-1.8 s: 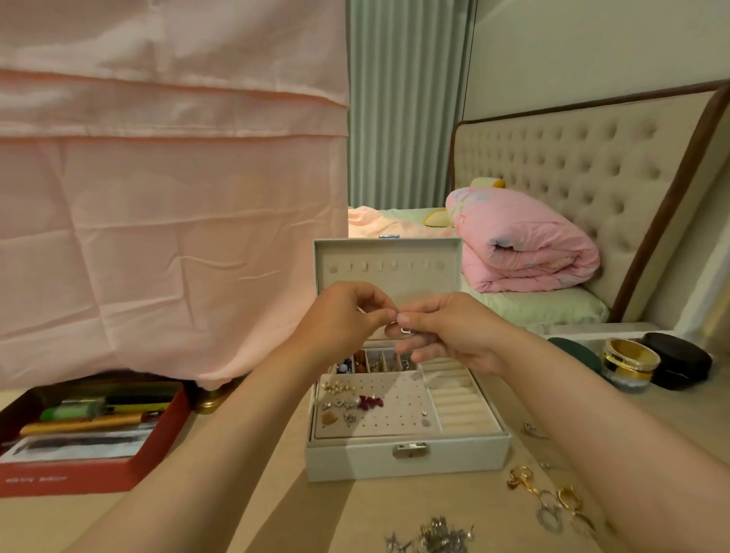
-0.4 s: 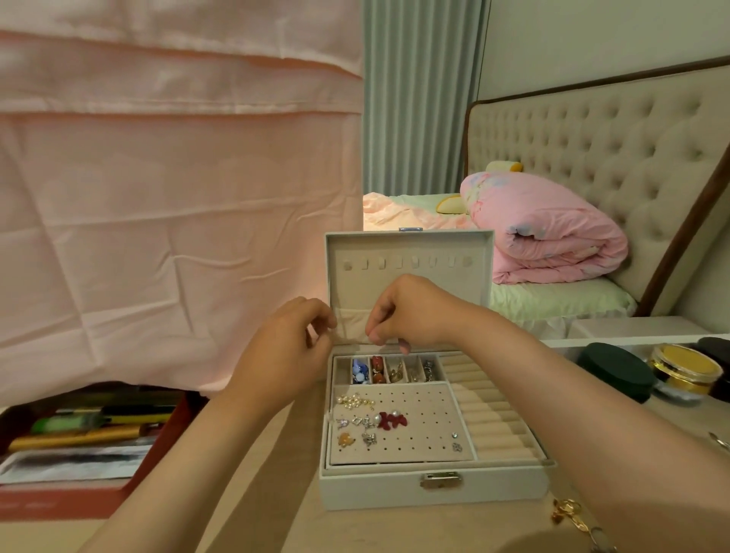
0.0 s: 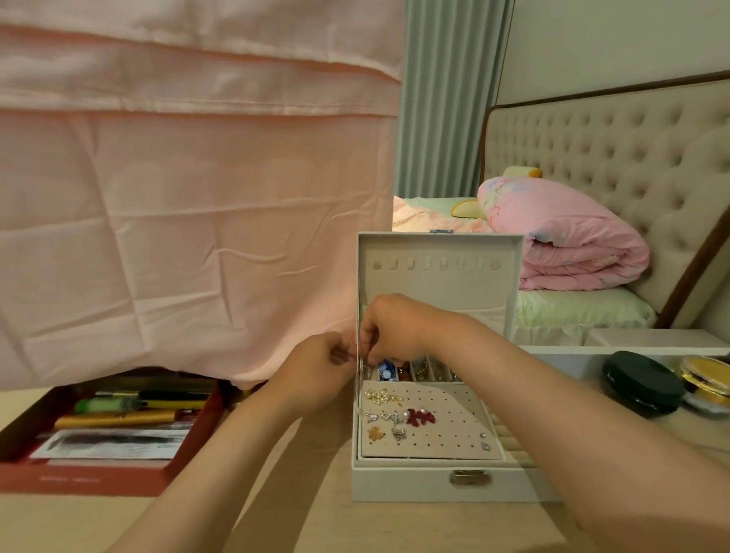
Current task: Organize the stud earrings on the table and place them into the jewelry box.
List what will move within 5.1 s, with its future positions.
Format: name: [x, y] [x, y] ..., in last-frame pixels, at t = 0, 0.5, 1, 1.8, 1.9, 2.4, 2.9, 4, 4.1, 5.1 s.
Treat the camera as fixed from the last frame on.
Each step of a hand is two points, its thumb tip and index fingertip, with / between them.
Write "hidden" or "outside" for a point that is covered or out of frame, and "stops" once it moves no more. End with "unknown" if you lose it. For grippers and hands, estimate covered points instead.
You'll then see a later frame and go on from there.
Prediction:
small silver drop earring: hidden hidden [434, 344] [450, 336] [450, 328] [448, 356] [426, 339] hidden hidden hidden
silver dangling earring: hidden hidden hidden hidden hidden hidden hidden outside outside [402, 513]
left hand: [358, 362]/[361, 358] [351, 330]/[356, 325] [431, 354]/[442, 357] [445, 331]/[445, 336] [444, 322]/[447, 327] [439, 347]/[444, 353] [394, 322]/[406, 328] [357, 446]/[359, 454] [366, 511]/[368, 523] [401, 480]/[399, 500]
right hand: [371, 360]/[363, 357] [393, 339]/[386, 333] [436, 323]/[433, 323] [462, 324]/[460, 318] [458, 325]/[459, 317] [464, 327]/[460, 321] [428, 327]/[425, 320] [386, 440]/[380, 440] [393, 526]/[385, 521] [401, 506]/[396, 495]

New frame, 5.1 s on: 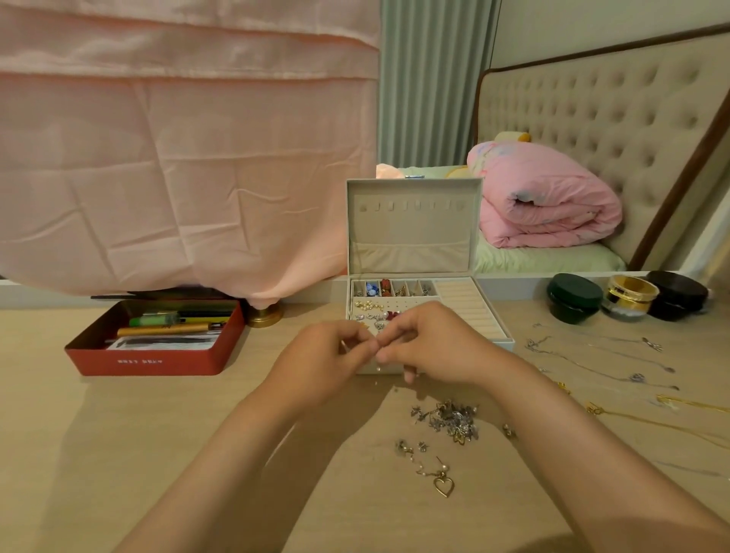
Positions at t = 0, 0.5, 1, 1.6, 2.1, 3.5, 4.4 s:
silver dangling earring: [378, 363] [381, 275] hidden hidden hidden hidden hidden
gold open-heart earring: [443, 483] [443, 483] [443, 483] [443, 483] [443, 483] [448, 452] [424, 356]
left hand: [377, 343]/[376, 355] [341, 267]/[343, 267] [345, 294]/[359, 284] [351, 277]/[345, 292] [444, 411]/[451, 401] [450, 454]/[452, 438] [421, 347]/[425, 363]
right hand: [377, 358]/[373, 352] [381, 262]/[378, 261] [350, 284]/[359, 280] [429, 309]/[429, 312] [465, 425]/[450, 405] [453, 413]/[448, 407] [434, 359]/[418, 362]

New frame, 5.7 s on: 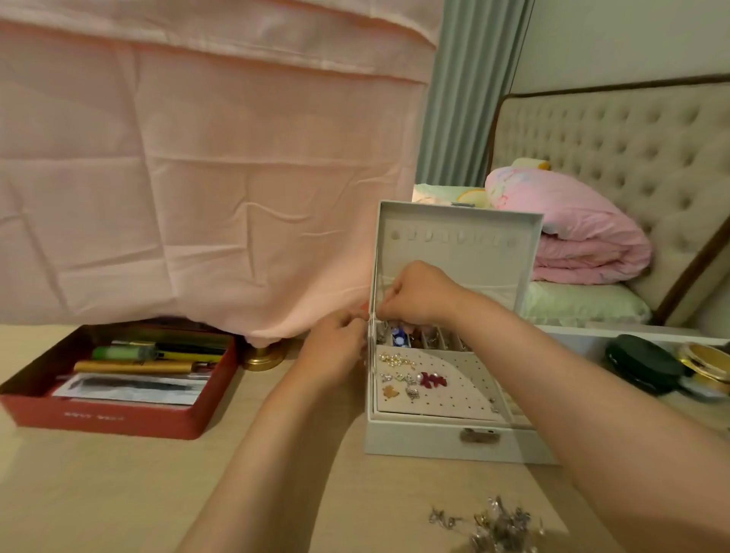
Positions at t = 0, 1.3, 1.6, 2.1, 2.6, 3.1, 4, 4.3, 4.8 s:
silver crystal stud earring: [443, 519] [454, 525] [451, 513] [444, 491] [447, 468] [460, 448] [419, 315] [395, 317] [425, 334]
left hand: [365, 323]/[381, 322] [463, 538]/[466, 514] [452, 505]/[455, 518] [442, 455]/[463, 471] [453, 479]/[450, 449] [462, 447]/[457, 416] [403, 320]/[416, 309] [393, 324]/[399, 330] [422, 336]/[421, 343]
right hand: [376, 312]/[390, 319] [477, 526]/[461, 514] [472, 542]/[457, 524] [457, 550]/[453, 526] [459, 489]/[446, 445] [472, 432]/[460, 427] [423, 312]/[416, 324] [400, 313]/[395, 310] [427, 341]/[417, 331]

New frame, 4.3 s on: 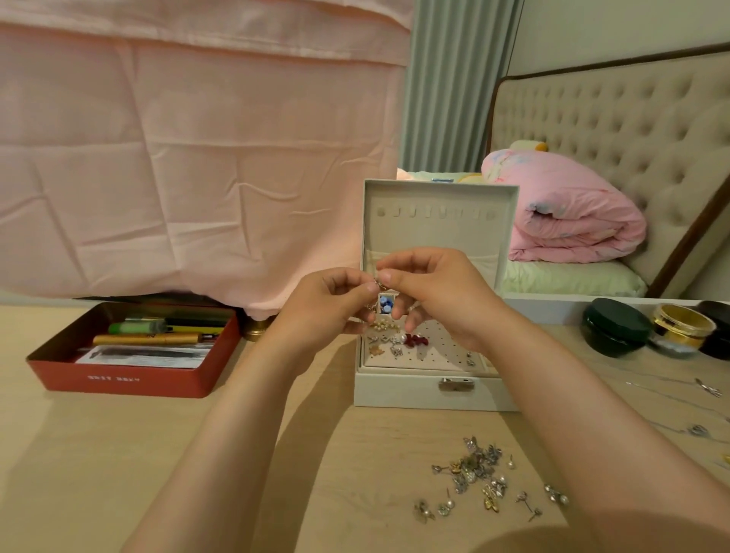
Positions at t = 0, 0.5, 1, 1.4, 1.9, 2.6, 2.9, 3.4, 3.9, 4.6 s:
silver crystal stud earring: [378, 282] [405, 296] [398, 339] [403, 343] [406, 351] [412, 355] stops
round gold-toned stud earring: [423, 510] [423, 510] [423, 510] [423, 510] [423, 510] [423, 510] [427, 502] [416, 444] [414, 412] [421, 393]
left hand: [375, 287]/[380, 292] [402, 297]/[401, 304] [391, 341]/[396, 333] [396, 346]/[401, 343] [397, 346]/[405, 340] [431, 497]/[418, 479] [437, 520]/[440, 495] [412, 439]/[425, 446] [408, 408]/[419, 427] [416, 394]/[422, 409]
right hand: [380, 277]/[376, 275] [406, 301]/[395, 292] [406, 340]/[393, 331] [407, 344]/[400, 341] [413, 347]/[405, 347] [460, 529]/[435, 495] [444, 504]/[438, 495] [447, 464]/[436, 461] [417, 429]/[413, 408] [424, 408]/[427, 400]

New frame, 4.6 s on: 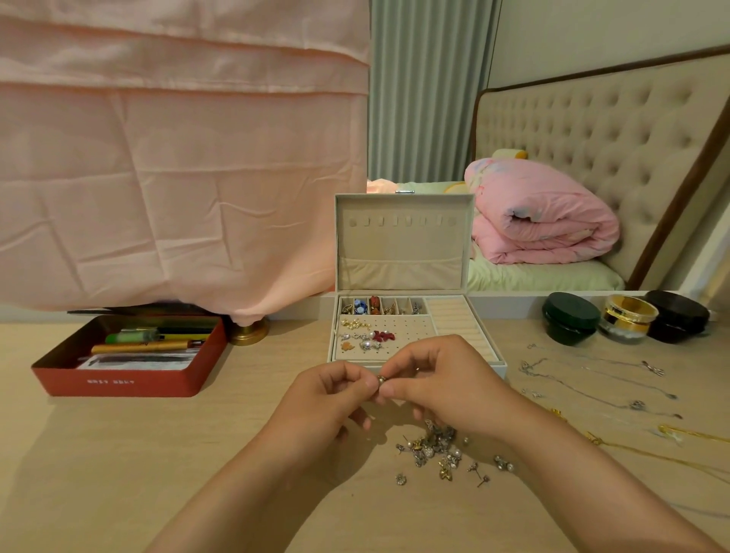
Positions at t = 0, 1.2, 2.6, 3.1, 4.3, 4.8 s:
round gold-toned stud earring: [380, 380] [404, 295] hidden hidden hidden hidden
silver flower stud earring: hidden hidden hidden hidden [427, 349] [411, 317]
left hand: [374, 380]/[380, 392] [405, 295]/[410, 312] [386, 310]/[393, 306] [433, 341]/[431, 341] [420, 356]/[423, 359] [393, 332]/[398, 319]
right hand: [379, 390]/[381, 383] [411, 305]/[405, 294] [408, 295]/[396, 286] [440, 383]/[428, 378] [430, 360]/[427, 345] [413, 319]/[406, 312]

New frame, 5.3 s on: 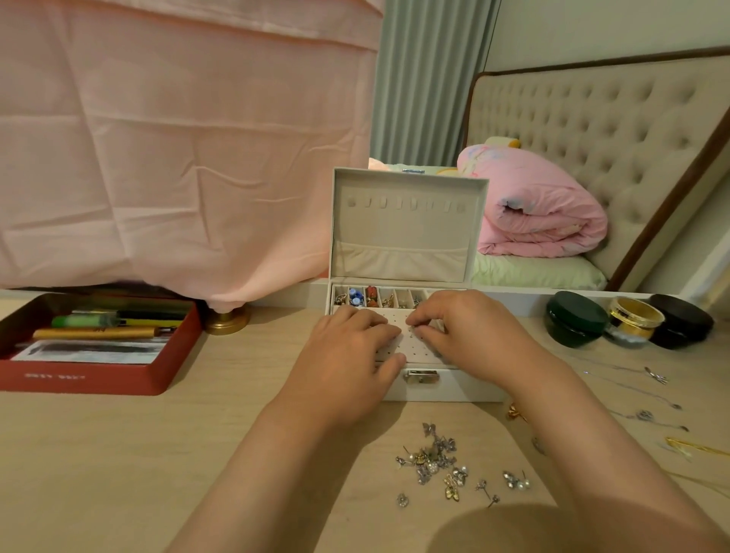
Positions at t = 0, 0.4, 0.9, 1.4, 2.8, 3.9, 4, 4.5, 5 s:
left hand: [408, 346]/[406, 321] [409, 346]/[407, 320] [413, 348]/[413, 326] [409, 413]/[415, 417] [408, 346]/[411, 352] [405, 324]/[413, 319] [410, 329]/[419, 324] [409, 329]/[416, 322] [414, 328]/[420, 315]
right hand: [414, 323]/[401, 318] [416, 324]/[404, 325] [417, 327]/[405, 321] [430, 412]/[438, 413] [422, 351]/[417, 339] [427, 327]/[419, 318] [425, 326]/[415, 317] [429, 332]/[416, 329] [434, 324]/[425, 323]

